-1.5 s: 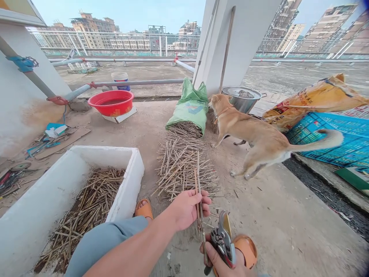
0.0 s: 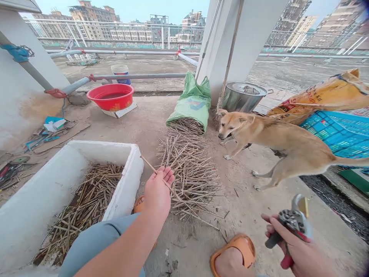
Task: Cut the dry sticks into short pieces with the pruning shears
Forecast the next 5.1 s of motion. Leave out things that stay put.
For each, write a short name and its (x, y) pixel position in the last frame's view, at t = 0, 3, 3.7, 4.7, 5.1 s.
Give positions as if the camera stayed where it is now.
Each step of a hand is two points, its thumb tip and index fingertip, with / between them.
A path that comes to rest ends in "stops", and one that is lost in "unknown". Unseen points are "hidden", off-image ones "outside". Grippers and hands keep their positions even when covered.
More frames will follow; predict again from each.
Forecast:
pruning shears: hidden hidden (204, 232) (220, 198) (229, 228)
small bunch of dry sticks: (161, 178) (169, 181) (173, 190) (207, 219) (197, 191)
left hand: (162, 172)/(163, 168) (169, 173)/(170, 170) (174, 182)/(176, 178) (217, 212)/(218, 223) (202, 193)/(205, 192)

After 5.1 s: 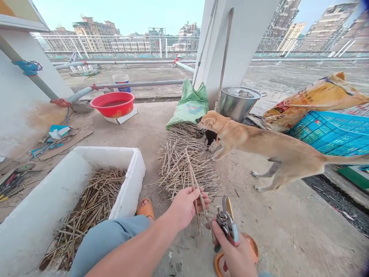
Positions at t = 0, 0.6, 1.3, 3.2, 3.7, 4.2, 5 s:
pruning shears: (227, 222) (222, 230) (228, 205) (194, 217) (202, 213) (220, 232) (214, 231)
small bunch of dry sticks: (196, 189) (197, 192) (201, 190) (177, 190) (179, 189) (196, 197) (195, 183)
left hand: (201, 190)/(203, 190) (200, 188)/(204, 187) (201, 196)/(206, 202) (176, 184)/(175, 182) (179, 181)/(179, 179) (203, 190)/(205, 192) (203, 187)/(206, 186)
right hand: (213, 222)/(213, 226) (207, 226)/(204, 229) (220, 207)/(230, 220) (186, 212)/(186, 222) (194, 212)/(196, 229) (212, 235)/(223, 246) (210, 234)/(216, 243)

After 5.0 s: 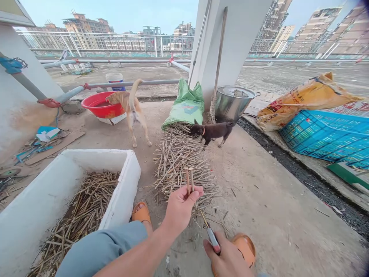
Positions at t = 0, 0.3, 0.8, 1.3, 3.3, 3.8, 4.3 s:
pruning shears: (212, 236) (210, 234) (215, 208) (192, 194) (228, 201) (208, 216) (191, 228)
small bunch of dry sticks: (190, 187) (191, 190) (169, 191) (70, 198) hidden hidden hidden
small bunch of dry sticks: hidden hidden hidden hidden (205, 194) (187, 193) (170, 191)
left hand: (199, 191)/(202, 190) (200, 194)/(203, 193) (170, 180)/(171, 180) (73, 190)/(79, 185) (199, 210)/(204, 216) unknown
right hand: (207, 239)/(213, 250) (202, 235)/(210, 247) (210, 212)/(211, 214) (199, 194)/(196, 195) (221, 204)/(233, 213) unknown

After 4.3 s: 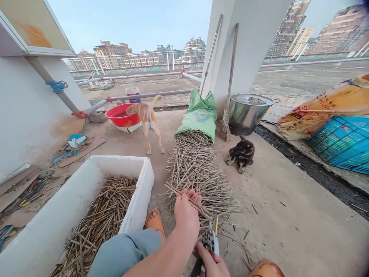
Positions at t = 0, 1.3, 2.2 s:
pruning shears: (210, 242) (247, 255) (251, 251)
small bunch of dry sticks: (187, 200) (208, 209) (206, 204)
left hand: (186, 194)/(186, 191) (212, 196)/(213, 196) (210, 194)/(210, 194)
right hand: (197, 237)/(196, 243) (237, 259)/(244, 273) (239, 252)/(255, 271)

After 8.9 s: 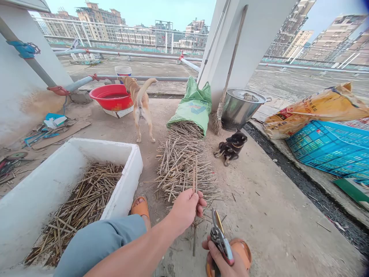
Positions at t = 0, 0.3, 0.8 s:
pruning shears: (220, 240) (229, 203) (227, 214)
small bunch of dry sticks: (195, 204) (204, 192) (194, 188)
left hand: (200, 194)/(203, 197) (201, 203)/(204, 209) (194, 196)/(197, 198)
right hand: (210, 232)/(208, 237) (222, 208)/(227, 217) (219, 212)/(228, 226)

